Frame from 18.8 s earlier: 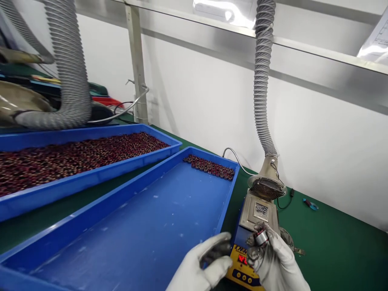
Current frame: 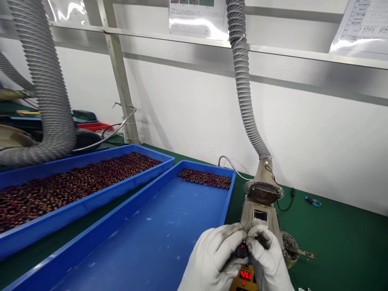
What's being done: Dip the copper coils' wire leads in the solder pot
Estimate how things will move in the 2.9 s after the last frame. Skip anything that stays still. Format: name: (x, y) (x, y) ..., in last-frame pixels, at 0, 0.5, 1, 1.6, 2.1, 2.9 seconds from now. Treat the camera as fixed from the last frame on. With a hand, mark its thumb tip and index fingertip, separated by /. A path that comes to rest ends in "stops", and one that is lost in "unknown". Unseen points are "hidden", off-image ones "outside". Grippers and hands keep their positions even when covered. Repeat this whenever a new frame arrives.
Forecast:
copper coil with metal core: (242, 250) (238, 247) (230, 249) (225, 255) (228, 251) (240, 237)
left hand: (243, 262)/(245, 236) (238, 255)/(241, 233) (214, 242)/(222, 233) (205, 240)/(214, 235) (214, 254)/(221, 238) (211, 248)/(215, 234)
right hand: (249, 241)/(250, 242) (240, 250)/(239, 238) (238, 251)/(233, 239) (232, 257)/(229, 243) (235, 255)/(232, 238) (235, 249)/(245, 240)

